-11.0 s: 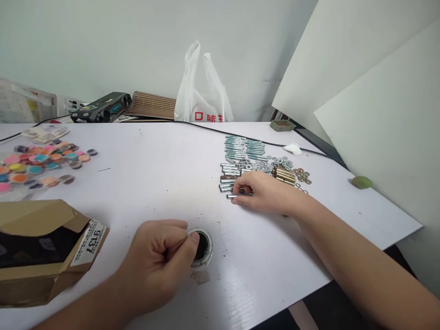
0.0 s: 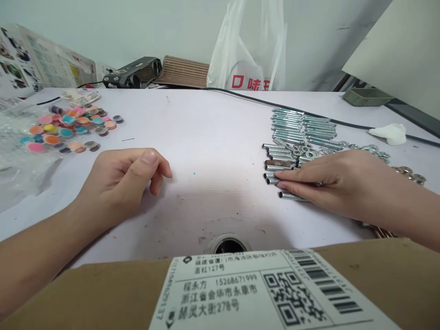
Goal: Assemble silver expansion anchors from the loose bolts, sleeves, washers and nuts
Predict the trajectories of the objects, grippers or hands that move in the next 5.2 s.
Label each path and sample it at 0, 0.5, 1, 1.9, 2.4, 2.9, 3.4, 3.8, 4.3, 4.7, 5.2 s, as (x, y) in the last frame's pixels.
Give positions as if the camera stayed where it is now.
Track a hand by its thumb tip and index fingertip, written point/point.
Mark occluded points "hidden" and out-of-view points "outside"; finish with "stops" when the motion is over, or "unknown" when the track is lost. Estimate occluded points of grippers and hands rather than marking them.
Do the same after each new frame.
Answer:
silver threaded bolt: hidden hidden hidden (259, 132) (218, 159) (221, 155) (221, 157) (221, 158) (223, 159) (221, 163) (222, 151)
silver anchor sleeve: hidden hidden hidden hidden hidden hidden hidden (264, 147) (231, 140) (220, 144) (221, 161)
left hand: (156, 157)/(164, 180) (150, 157)/(167, 178) (126, 144)/(176, 168) (219, 149)/(218, 147) (224, 158)/(224, 163) (224, 168)/(213, 175) (223, 171)/(215, 177) stops
right hand: (289, 187)/(279, 180) (314, 157)/(310, 153) (302, 145)/(302, 142) (281, 150)/(281, 150) (275, 135)/(293, 150) (285, 154)/(285, 154) (285, 152)/(292, 153) (265, 145)/(266, 144) (232, 137)/(230, 134) (229, 155)/(222, 122) (245, 144)/(239, 134)

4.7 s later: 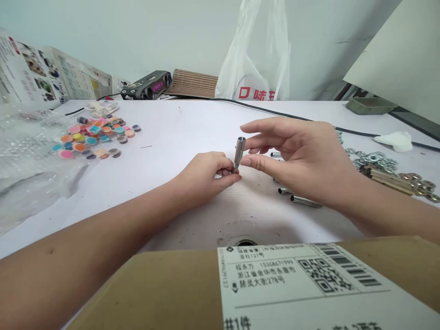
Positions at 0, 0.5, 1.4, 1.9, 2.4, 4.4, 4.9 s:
silver threaded bolt: (235, 169) (236, 158) (237, 157) (238, 156) (234, 158) (238, 159) (236, 168)
silver anchor sleeve: (239, 151) (235, 166) (236, 164) (237, 163) (233, 165) (236, 166) (235, 170)
silver flat washer: hidden hidden hidden hidden hidden (264, 149) (239, 160)
left hand: (239, 177)/(233, 181) (238, 178)/(231, 181) (239, 175)/(231, 178) (238, 176)/(230, 178) (237, 178)/(223, 181) (238, 179)/(227, 183) (239, 181)/(230, 183)
right hand: (249, 161)/(241, 132) (262, 151)/(256, 143) (291, 143)/(302, 147) (322, 130)/(334, 140) unknown

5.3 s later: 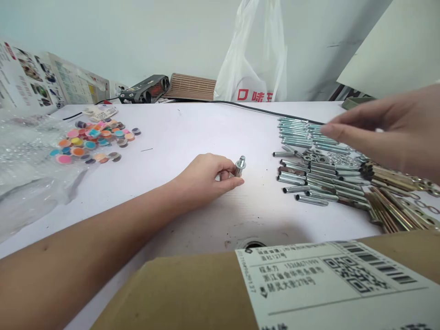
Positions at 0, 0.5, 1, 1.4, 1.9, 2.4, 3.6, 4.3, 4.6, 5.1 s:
small silver spring washer: hidden hidden hidden (343, 148) (340, 142) (337, 134) (239, 161) (242, 165) stops
right hand: (321, 142)/(326, 137) (337, 157)/(342, 155) (341, 155)/(348, 153) (344, 149)/(353, 146) (343, 147)/(349, 142) (341, 142)/(344, 137) (243, 164)/(237, 164) (282, 150)/(284, 151) (353, 142)/(369, 143) (359, 139)/(378, 143)

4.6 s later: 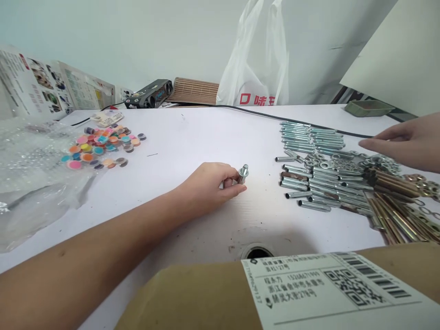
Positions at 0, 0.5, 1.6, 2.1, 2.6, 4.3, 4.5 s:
right hand: (357, 147)/(373, 148) (363, 145)/(382, 149) (383, 165)/(395, 160) unknown

